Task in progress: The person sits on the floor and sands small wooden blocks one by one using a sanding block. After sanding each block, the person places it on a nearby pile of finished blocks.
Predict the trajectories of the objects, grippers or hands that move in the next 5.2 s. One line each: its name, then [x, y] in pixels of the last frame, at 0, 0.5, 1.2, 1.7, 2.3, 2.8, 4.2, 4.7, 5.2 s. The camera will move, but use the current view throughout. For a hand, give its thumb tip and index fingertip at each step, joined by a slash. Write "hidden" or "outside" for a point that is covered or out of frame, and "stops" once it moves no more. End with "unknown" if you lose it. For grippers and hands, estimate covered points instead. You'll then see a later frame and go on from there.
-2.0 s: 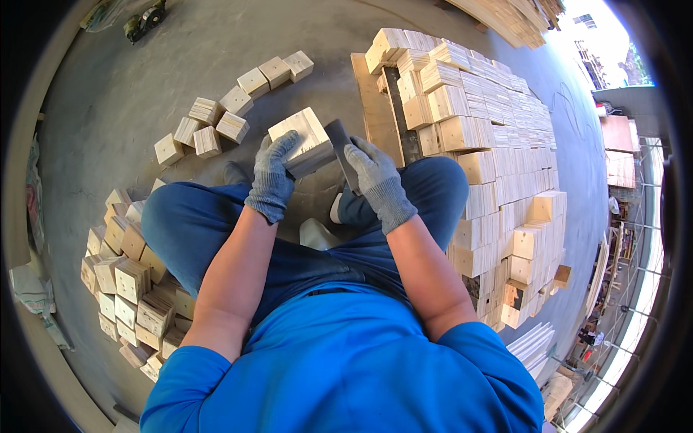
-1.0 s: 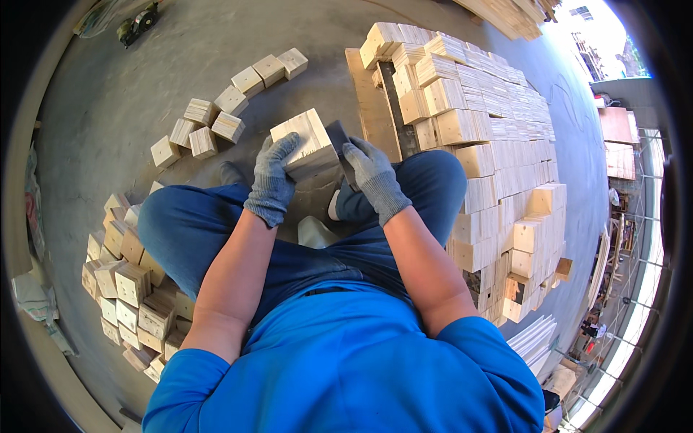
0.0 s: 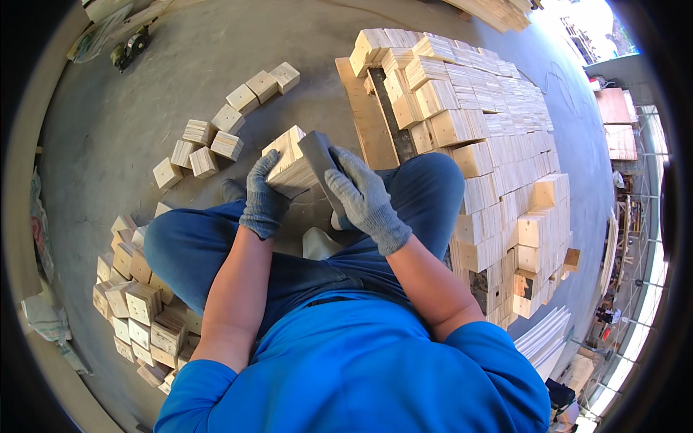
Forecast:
layered wooden block: [291, 161] [296, 164] [299, 156] [312, 166] [323, 177] [315, 177] [320, 167] [312, 168] [304, 160]
dark gray sanding block: [323, 162] [325, 155] [347, 140] [353, 147] [337, 149] [323, 152] [351, 159] [343, 175] [339, 168]
left hand: [274, 153]/[290, 148] [276, 156]/[292, 151] [276, 159]/[284, 133] [318, 191]/[288, 129] [326, 203]/[303, 138] [326, 202]/[300, 136] [322, 198]/[284, 130] [316, 189]/[273, 131] [309, 169]/[264, 133]
right hand: [329, 171]/[334, 149] [332, 163]/[333, 144] [352, 137]/[349, 132] [361, 151]/[361, 136] [342, 156]/[345, 141] [331, 162]/[337, 145] [354, 159]/[355, 154] [350, 161]/[339, 163] [350, 162]/[341, 162]

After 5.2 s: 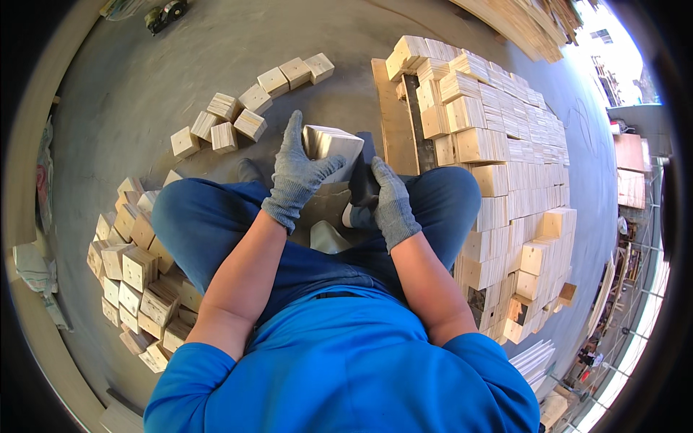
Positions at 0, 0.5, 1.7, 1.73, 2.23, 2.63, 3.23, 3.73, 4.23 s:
layered wooden block: [332, 152] [347, 170] [350, 160] [350, 159] [323, 137] [318, 138] [325, 145] [304, 132] [318, 142]
dark gray sanding block: [363, 166] [362, 176] [387, 132] [386, 132] [365, 135] [344, 135] [349, 128] [390, 131] [346, 147]
left hand: [336, 161]/[297, 118] [327, 153]/[313, 130] [318, 141]/[351, 146] [317, 140]/[350, 144] [296, 132]/[322, 136] [300, 133]/[323, 135] [301, 137]/[326, 138] [299, 131]/[298, 128] [305, 135]/[298, 128]
right hand: [375, 161]/[366, 160] [370, 164]/[361, 162] [390, 132]/[385, 130] [390, 132]/[386, 129] [359, 151]/[375, 131] [341, 156]/[358, 128] [344, 152]/[359, 123] [378, 135]/[386, 128] [354, 134]/[353, 136]

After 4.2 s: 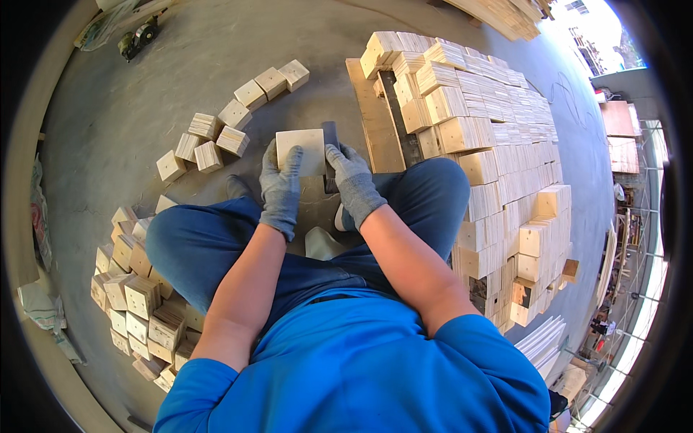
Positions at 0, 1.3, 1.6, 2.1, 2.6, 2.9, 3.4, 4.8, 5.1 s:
layered wooden block: [301, 152] [298, 148] [303, 146] [320, 143] [534, 155] [546, 193] [540, 206] stops
dark gray sanding block: [330, 154] [487, 169] [483, 173] [483, 173] [483, 173] [483, 173] [483, 173] [488, 178] [489, 175]
left hand: [287, 146]/[280, 140] [264, 143]/[300, 143] [269, 143]/[305, 139] [292, 151]/[299, 140] [268, 154]/[276, 157] [274, 169]/[275, 173] [281, 181]/[280, 183] [309, 190]/[300, 187] [296, 166]/[289, 163]
right hand: [336, 141]/[336, 141] [478, 177]/[498, 166] [463, 162]/[485, 148] [320, 170]/[357, 137] [518, 160]/[549, 151] [538, 198]/[562, 188] [536, 214]/[554, 203] [494, 167]/[508, 161] [483, 171]/[503, 160]

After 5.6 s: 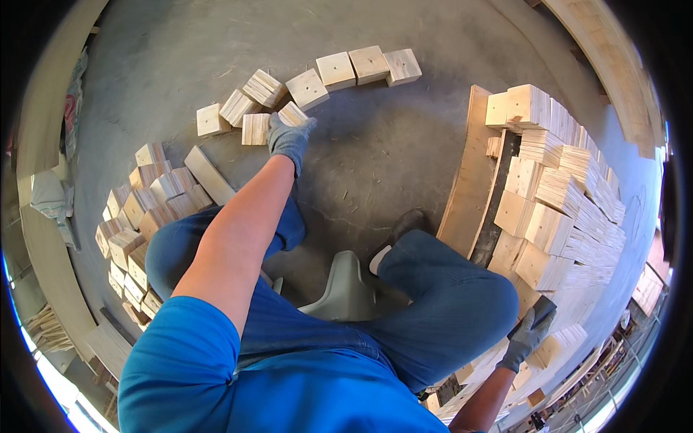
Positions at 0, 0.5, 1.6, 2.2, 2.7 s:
dark gray sanding block: [537, 317] [538, 319] [544, 337] [399, 275] [424, 250]
layered wooden block: [293, 117] [297, 128] [401, 256] [361, 258] [367, 247]
left hand: [314, 123]/[280, 115] [305, 124]/[274, 118] [348, 266]/[378, 227] [335, 238]/[373, 227] [339, 225]/[380, 222]
right hand: [533, 309]/[554, 309] [532, 312]/[552, 312] [537, 317]/[555, 295] [386, 282]/[431, 245] [397, 264]/[440, 230]

